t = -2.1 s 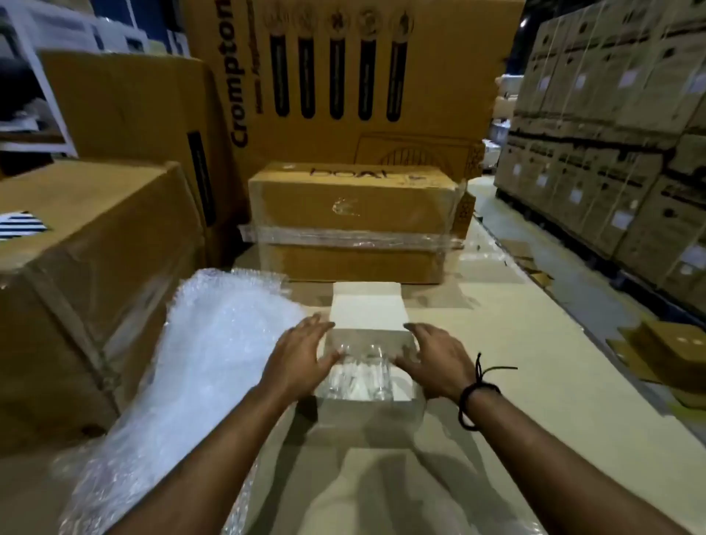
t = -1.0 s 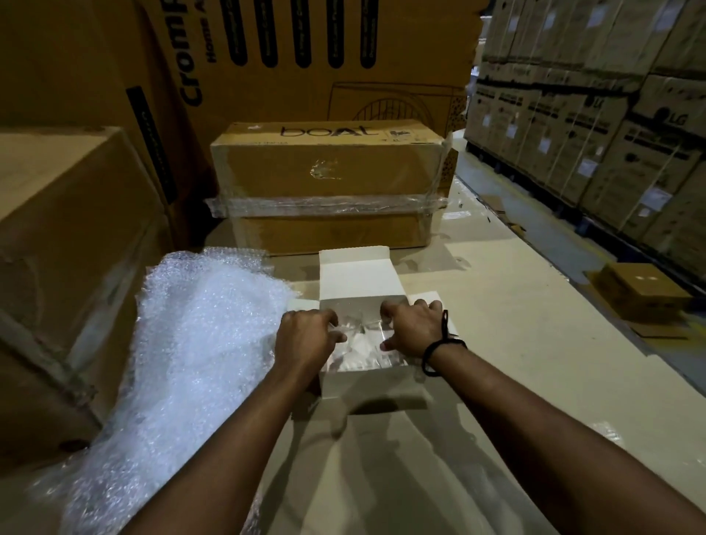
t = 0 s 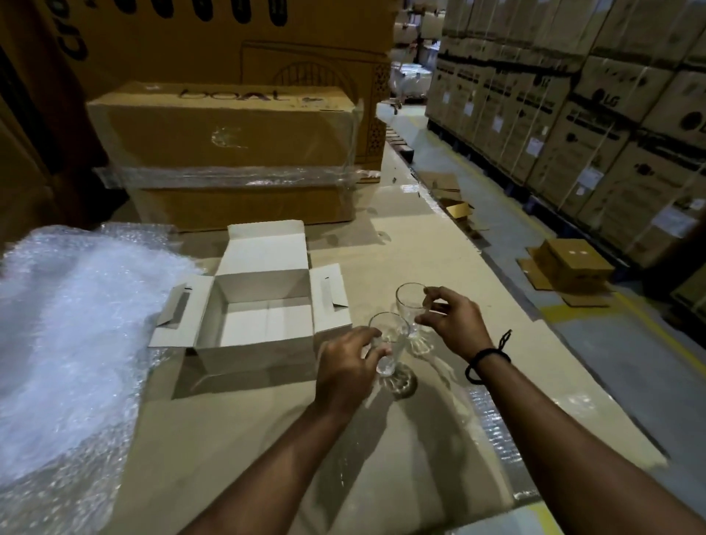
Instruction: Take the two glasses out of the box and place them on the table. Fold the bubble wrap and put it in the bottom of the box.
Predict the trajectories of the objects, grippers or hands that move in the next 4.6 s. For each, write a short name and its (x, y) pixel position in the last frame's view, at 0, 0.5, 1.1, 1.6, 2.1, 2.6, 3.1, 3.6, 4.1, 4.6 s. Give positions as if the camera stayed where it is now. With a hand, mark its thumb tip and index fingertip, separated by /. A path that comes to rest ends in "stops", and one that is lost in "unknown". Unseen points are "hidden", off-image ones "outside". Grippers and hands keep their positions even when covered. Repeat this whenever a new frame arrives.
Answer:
bubble wrap sheet: (72, 347) (72, 347) (72, 347) (72, 347) (75, 349) (75, 365) (99, 367) (102, 394) (231, 383) (269, 425)
left hand: (389, 345)/(382, 333) (388, 347)/(369, 311) (219, 369)/(210, 340) (126, 375)/(112, 351) (143, 367)/(116, 352) (60, 343)/(78, 347) (71, 338)/(77, 345) (31, 324)/(24, 337) (105, 380)/(132, 398) (114, 450)/(95, 429)
right hand: (418, 322)/(426, 311) (423, 320)/(422, 292) (268, 346)/(279, 319) (247, 378)/(259, 354) (203, 435)/(220, 404) (201, 434)/(219, 403) (199, 434)/(216, 400) (143, 383)/(143, 375) (241, 349)/(225, 362) (358, 408)/(370, 384)

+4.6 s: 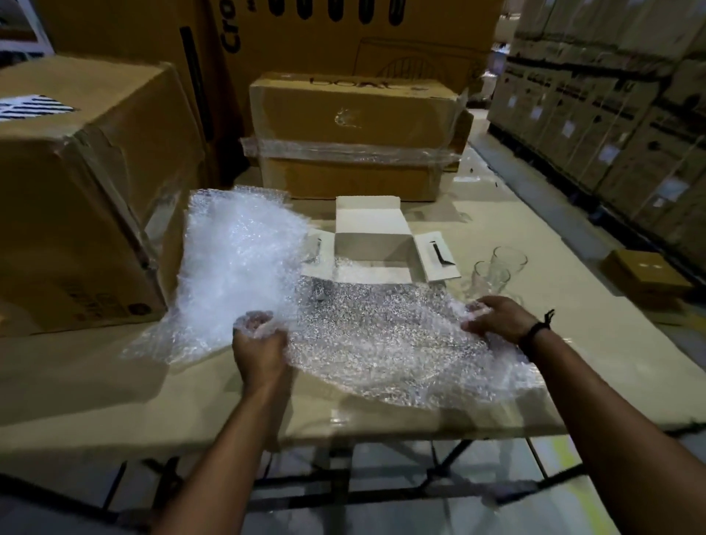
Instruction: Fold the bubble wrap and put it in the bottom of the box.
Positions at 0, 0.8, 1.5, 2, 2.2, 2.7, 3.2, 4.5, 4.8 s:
bubble wrap sheet: (386, 340) (407, 365) (424, 362) (431, 368) (432, 371) (414, 370) (385, 372) (376, 257) (377, 246)
left hand: (283, 333)/(271, 316) (314, 376)/(294, 347) (402, 380)/(382, 344) (407, 384)/(398, 349) (402, 381)/(392, 340) (371, 384)/(370, 347) (349, 364)/(365, 342) (325, 245)/(307, 218) (334, 237)/(337, 224)
right hand: (466, 332)/(471, 319) (444, 371)/(436, 340) (442, 340)/(435, 319) (463, 337)/(467, 326) (493, 347)/(520, 346) (453, 320)/(456, 320) (397, 373)/(402, 344) (424, 261)/(439, 238) (422, 239)/(416, 225)

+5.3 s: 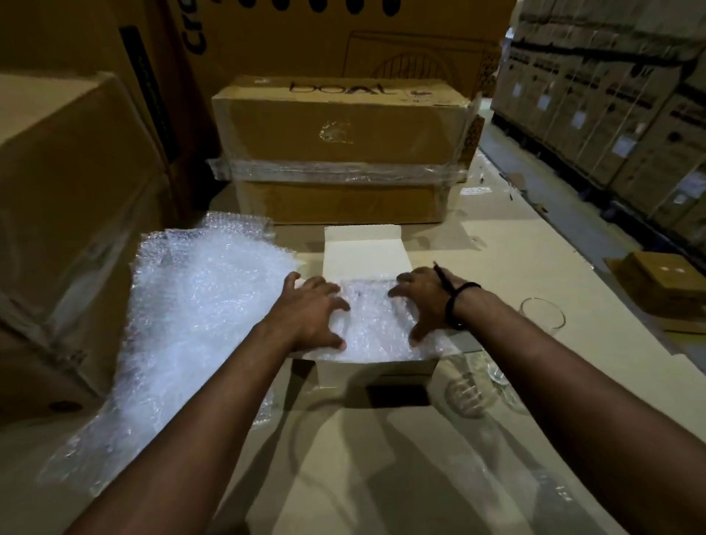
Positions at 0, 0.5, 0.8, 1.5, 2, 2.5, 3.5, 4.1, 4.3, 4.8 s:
bubble wrap sheet: (373, 322) (370, 331) (368, 335) (361, 330) (369, 330) stops
bubble wrap sheet: hidden hidden hidden hidden hidden (208, 325) (217, 369) (317, 434) (352, 418) (355, 458)
left hand: (349, 341)/(351, 302) (353, 330)/(354, 303) (360, 340)/(348, 312) (337, 350)/(335, 337) (337, 337)/(332, 330) (223, 339)/(192, 322) (230, 410)/(226, 410) (202, 421)/(238, 418) (246, 427)/(230, 400) (242, 450)/(207, 426)
right hand: (408, 344)/(390, 290) (381, 338)/(380, 301) (375, 344)/(377, 308) (381, 354)/(366, 332) (408, 340)/(399, 313) (298, 415)/(296, 396) (307, 367)/(305, 382) (388, 430)/(389, 420) (455, 431)/(449, 421) (438, 480)/(433, 430)

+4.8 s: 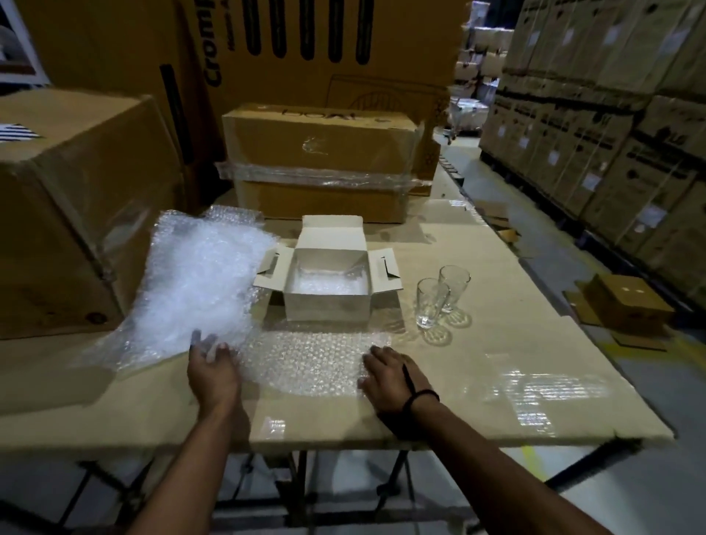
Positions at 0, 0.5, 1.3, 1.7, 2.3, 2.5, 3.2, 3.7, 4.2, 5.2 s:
bubble wrap sheet: (303, 361) (318, 361) (343, 365) (333, 356) (317, 290) (323, 271) (329, 282) stops
left hand: (222, 347)/(199, 330) (322, 381)/(321, 358) (307, 351)/(290, 355) (297, 340)/(292, 333) (278, 281)/(275, 277) (285, 263)/(289, 255) (314, 292)/(308, 276) (320, 296)/(313, 279) (298, 296)/(296, 286) (290, 292)/(288, 296)
right hand: (361, 375)/(365, 351) (330, 326)/(341, 334) (368, 353)/(395, 353) (364, 360)/(384, 344) (364, 296)/(379, 286) (364, 261)/(363, 258) (347, 302)/(350, 276) (329, 291)/(331, 270) (355, 274)/(358, 273) (342, 281)/(356, 267)

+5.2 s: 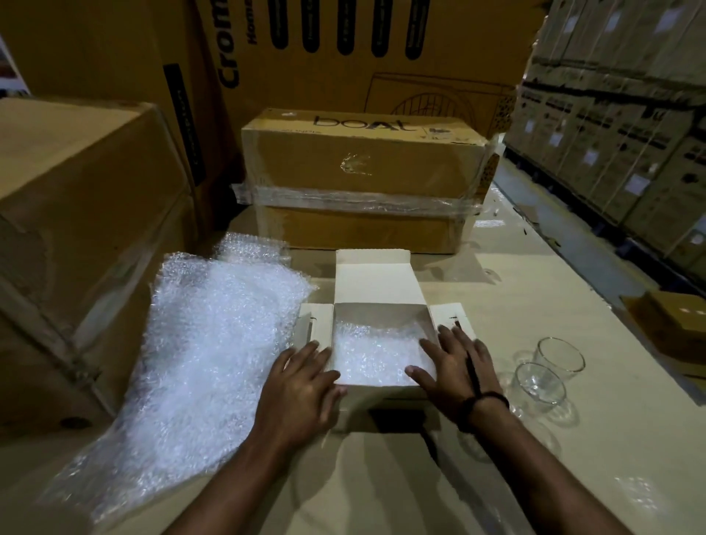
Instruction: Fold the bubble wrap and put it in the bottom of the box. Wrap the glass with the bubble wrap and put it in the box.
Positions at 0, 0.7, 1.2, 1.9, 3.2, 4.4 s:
clear drinking glass: (535, 392) (535, 392) (535, 392) (483, 424) (344, 423) (344, 423)
clear drinking glass: (556, 362) (556, 362) (551, 367) (553, 397) (414, 416) (414, 416)
bubble wrap sheet: hidden hidden hidden hidden (208, 378) (211, 427)
left hand: (338, 384)/(333, 383) (338, 394)/(346, 386) (546, 439)/(533, 380) (503, 459)/(493, 435) (254, 435)/(239, 407) (248, 515)/(253, 508)
right hand: (408, 365)/(420, 337) (438, 371)/(449, 346) (571, 382)/(568, 360) (565, 412)/(577, 406) (361, 488)/(363, 463) (270, 469)/(279, 452)

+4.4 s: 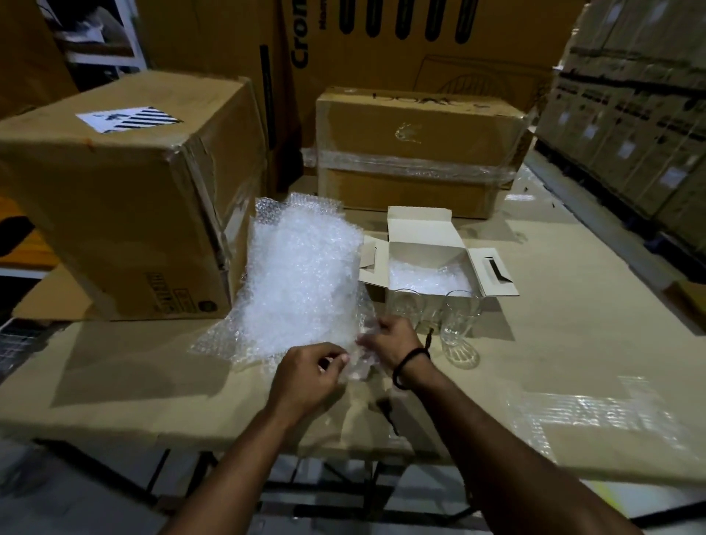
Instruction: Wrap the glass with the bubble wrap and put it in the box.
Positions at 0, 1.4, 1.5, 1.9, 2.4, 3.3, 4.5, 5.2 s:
bubble wrap sheet: (314, 303) (547, 379) (554, 384) (560, 391) (548, 395) (516, 391) (514, 382) (507, 387)
left hand: (345, 355)/(346, 355) (549, 393)/(538, 359) (554, 402)/(535, 364) (530, 395)/(507, 365) (509, 402)/(486, 382) (503, 395)/(494, 378) (480, 389)/(481, 381) (482, 385)/(485, 369)
right hand: (354, 337)/(358, 329) (574, 377)/(568, 347) (585, 378)/(577, 348) (624, 374)/(645, 371) (604, 355)/(579, 325) (525, 385)/(519, 353) (563, 378)/(531, 348) (539, 370)/(532, 364)

